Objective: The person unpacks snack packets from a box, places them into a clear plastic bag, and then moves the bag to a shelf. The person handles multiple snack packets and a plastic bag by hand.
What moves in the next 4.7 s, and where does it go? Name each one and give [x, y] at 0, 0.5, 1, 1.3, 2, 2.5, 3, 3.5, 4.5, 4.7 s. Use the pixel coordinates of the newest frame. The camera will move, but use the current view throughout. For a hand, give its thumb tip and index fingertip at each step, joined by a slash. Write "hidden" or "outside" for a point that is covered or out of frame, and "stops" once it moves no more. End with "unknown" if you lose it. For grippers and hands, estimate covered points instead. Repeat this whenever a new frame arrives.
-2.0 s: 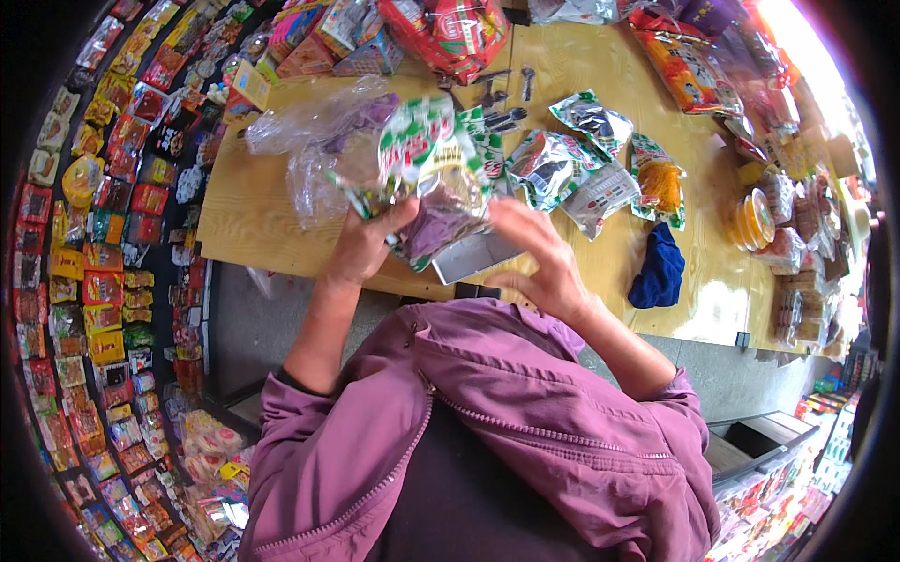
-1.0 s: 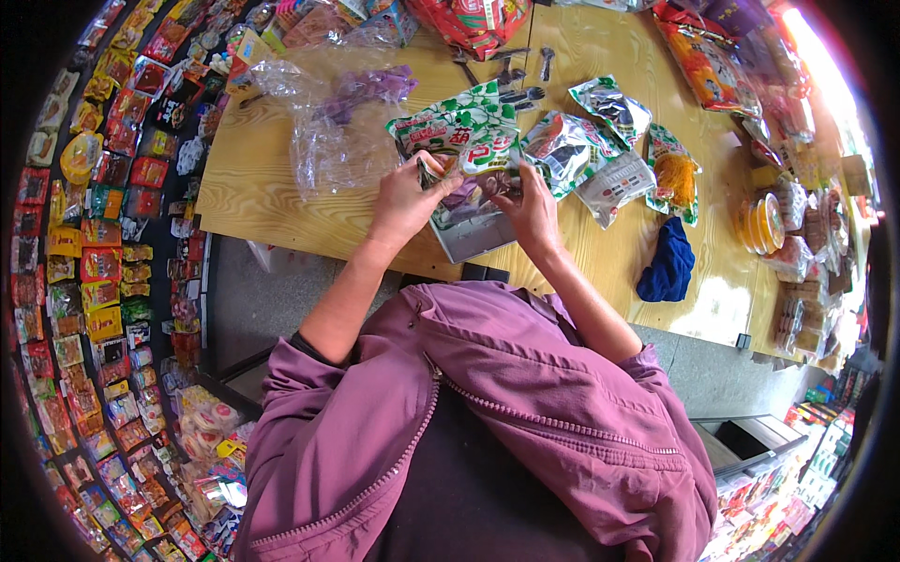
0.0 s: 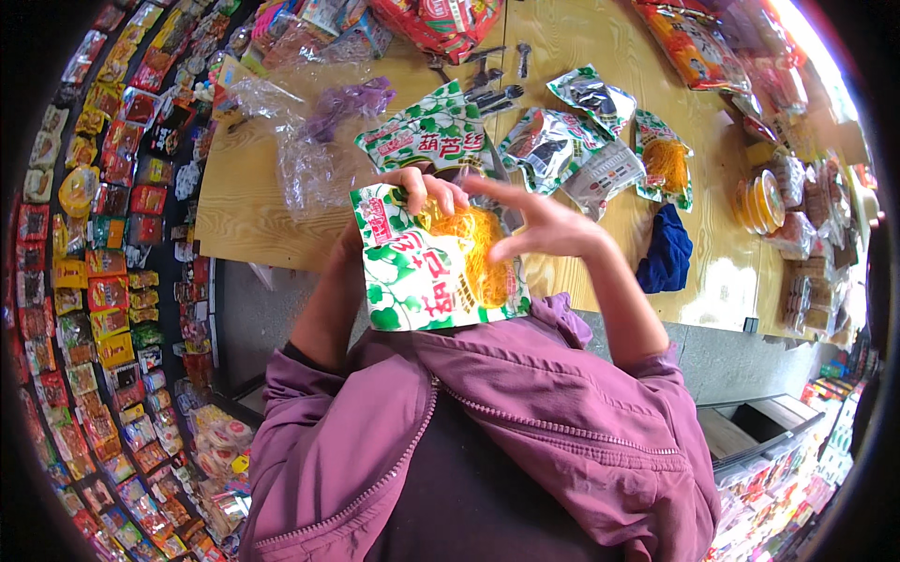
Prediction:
green and white snack packet: [439, 260] [595, 171] [583, 190] [590, 196] [595, 157] [586, 131] stops
green and white snack packet: [429, 149] [429, 149] [442, 174] [434, 204] [362, 177] [309, 200] [264, 227] [265, 235] [432, 162] [431, 158]
green and white snack packet: [436, 105] [436, 105] [436, 105] [436, 105] [436, 105] [398, 138] [424, 138] [400, 156] [405, 124] [405, 124]
left hand: [392, 214]/[408, 217] [404, 179]/[399, 146] [431, 156]/[427, 132] [358, 172]/[375, 161] [315, 173]/[304, 151] [283, 202]/[274, 150] [270, 222]/[262, 184] [283, 232]/[285, 205] [403, 201]/[341, 121] [416, 188]/[355, 121]
right hand: [491, 258]/[475, 190] [597, 189]/[591, 167] [580, 212]/[581, 188] [588, 216]/[590, 196] [600, 172]/[620, 159] [401, 123]/[412, 92] [484, 118]/[465, 90] [422, 121]/[384, 121] [444, 184]/[478, 160] [448, 178]/[478, 159]

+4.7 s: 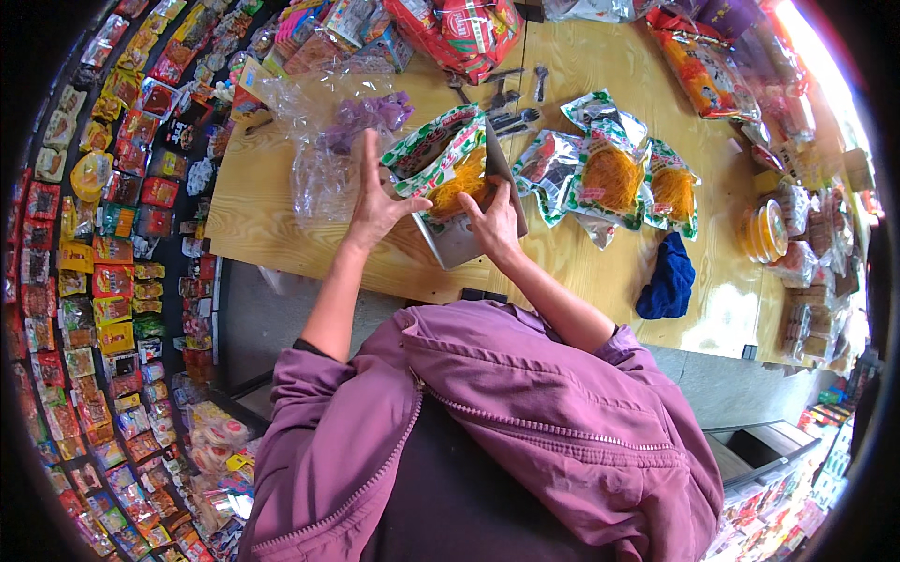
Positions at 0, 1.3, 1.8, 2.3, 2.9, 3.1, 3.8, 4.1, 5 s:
green and white snack packet: [610, 174] [460, 180] [438, 171] [449, 175] [459, 186] [459, 186] [460, 191] [457, 192] [435, 193]
green and white snack packet: [547, 170] [547, 170] [547, 170] [547, 170] [547, 170] [555, 154] [540, 191] [578, 187] [484, 203]
left hand: [429, 206]/[373, 136] [426, 180]/[397, 137] [415, 209]/[399, 159] [443, 210]/[396, 161] [447, 212]/[369, 155] [458, 214]/[439, 149] [455, 162]/[450, 147] [449, 165]/[446, 152] [434, 159]/[436, 148]
right hand: [460, 197]/[490, 180] [503, 203]/[519, 178] [465, 194]/[491, 182] [549, 164]/[554, 149] [563, 198]/[541, 169] [574, 171]/[569, 143] [556, 195]/[572, 189] [631, 165]/[622, 155] [468, 260]/[471, 247]

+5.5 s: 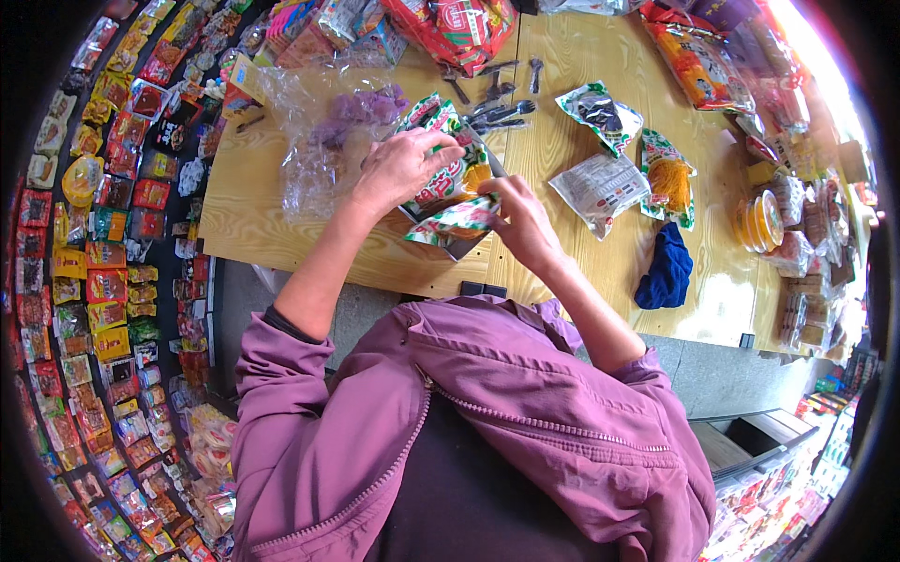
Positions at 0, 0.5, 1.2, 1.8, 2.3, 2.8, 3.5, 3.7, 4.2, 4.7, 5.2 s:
green and white snack packet: [457, 221] [465, 206] [462, 202] stops
green and white snack packet: [600, 115] [600, 115] [618, 120] [587, 243] [559, 227] [546, 219] [562, 211] [573, 191] [498, 218] [459, 227] [447, 206]
left hand: [463, 157]/[452, 145] [438, 193]/[455, 165] [554, 216]/[582, 105] [555, 206]/[545, 194] [538, 209]/[527, 205] [509, 200]/[502, 191] [505, 203]/[504, 200] [493, 215]/[493, 217] [464, 257]/[459, 247] [443, 250]/[446, 236] [479, 250]/[495, 230]
right hand: [492, 213]/[491, 183] [532, 154]/[530, 133] [634, 132]/[627, 124] [664, 219]/[668, 194] [625, 233]/[603, 219] [604, 226]/[627, 189] [567, 255]/[553, 240] [572, 237]/[567, 215] [515, 226]/[500, 192] [478, 208]/[462, 189] [462, 215]/[461, 184]

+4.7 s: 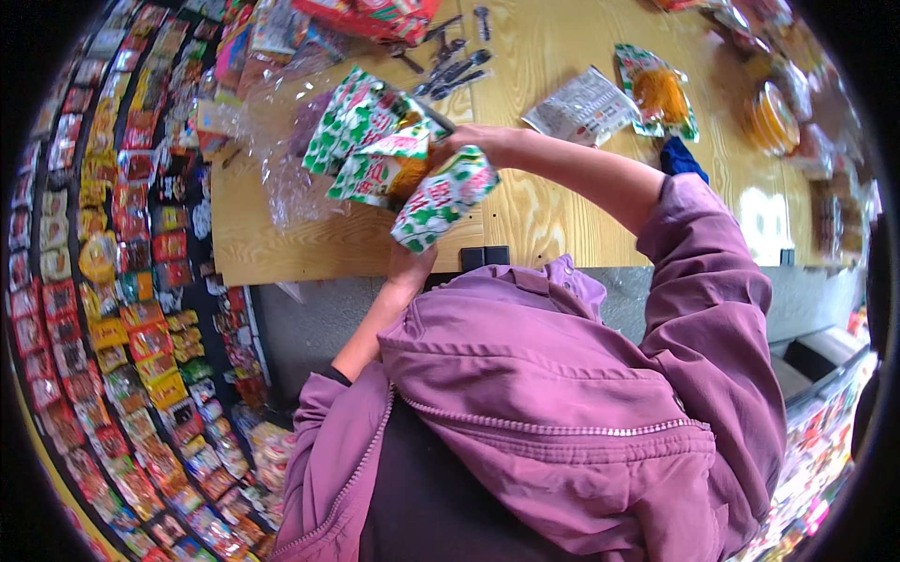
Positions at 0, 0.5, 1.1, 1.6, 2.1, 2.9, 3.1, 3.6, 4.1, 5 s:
green and white snack packet: [444, 197] [422, 180] [428, 170] [417, 176] [409, 191] [393, 181] [393, 181] [407, 193] [397, 169] [390, 165]
green and white snack packet: [655, 93] [655, 93] [646, 88] [656, 21] [566, 112] [527, 171] stops
small grey cardboard box: [425, 133] [425, 133] [425, 133] [425, 133] [411, 142] [368, 159] [362, 159] [355, 175] [355, 175] [364, 155]
left hand: [436, 223]/[436, 209] [457, 215]/[467, 191] [464, 189]/[466, 151] [453, 197]/[444, 163] [442, 218]/[437, 193] [422, 217]/[410, 206] [416, 212]/[409, 200] [412, 209]/[413, 187] [410, 200]/[407, 182] [419, 198]/[419, 182]
right hand: [457, 172]/[435, 158] [444, 184]/[436, 154] [652, 108]/[686, 97] [652, 72]/[653, 57] [553, 158]/[556, 137] [496, 193]/[496, 181] [433, 212]/[420, 200] [421, 196]/[412, 188] [411, 179]/[411, 171] [405, 187]/[406, 167]

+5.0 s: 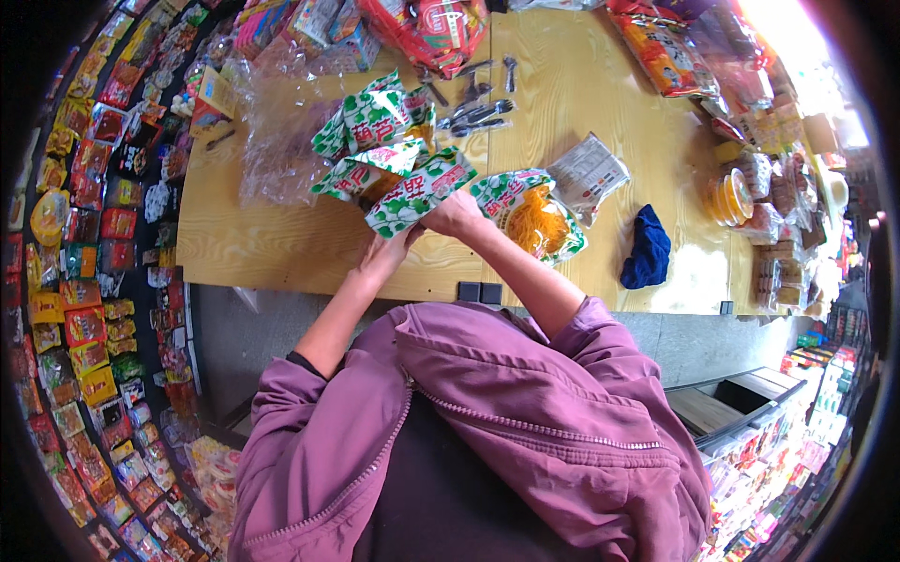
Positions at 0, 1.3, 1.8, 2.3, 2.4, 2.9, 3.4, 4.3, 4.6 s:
green and white snack packet: [420, 191] [404, 183] stops
green and white snack packet: [532, 216] [497, 217] [435, 186] [402, 194] [403, 188] [425, 193] [414, 204] stops
small grey cardboard box: [401, 176] [412, 197] [376, 202] stops
clear plastic bag: [284, 138] [284, 138] [284, 138] [284, 138] [284, 138] [284, 138] [284, 138] [164, 176] [124, 283]
left hand: [422, 226]/[423, 211] [422, 231]/[420, 206] [418, 239]/[415, 235] [409, 244]/[410, 214] [404, 232]/[412, 206] [415, 261]/[428, 250] [276, 147]/[235, 141] [123, 244]/[115, 229] [88, 283]/[89, 247]
right hand: [413, 214]/[414, 194] [490, 234]/[482, 208] [443, 186]/[440, 178] [428, 211]/[422, 195] [430, 202]/[435, 168] [440, 217]/[442, 190] [532, 216]/[529, 208] [307, 40]/outside [162, 254]/[83, 233]

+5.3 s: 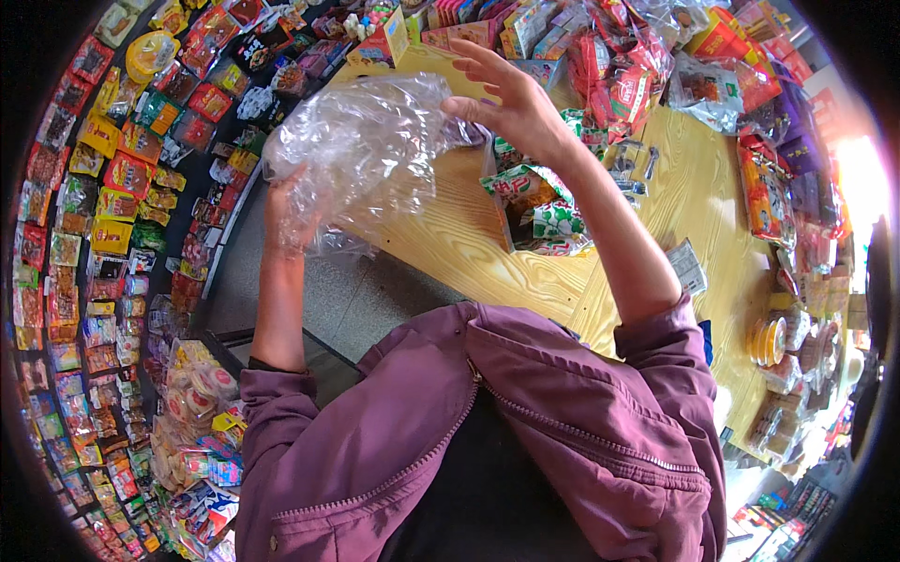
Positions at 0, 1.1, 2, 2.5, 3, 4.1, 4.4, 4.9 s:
clear plastic bag: [359, 155] [394, 164] [380, 113] [501, 117] [554, 155] [535, 131] [535, 136] [542, 133]
left hand: [300, 165]/[311, 152] [316, 207]/[374, 154] [401, 110]/[392, 92] [522, 128]/[513, 111] [536, 152]/[535, 151] [519, 165]/[516, 147] [524, 139]/[525, 124] [533, 153]/[537, 124]
right hand: [440, 112]/[451, 48] [394, 154]/[377, 134] [516, 93]/[513, 82] [535, 171]/[553, 161] [557, 197]/[568, 186] [570, 142]/[564, 99] [588, 174]/[585, 132] [585, 172]/[577, 149]

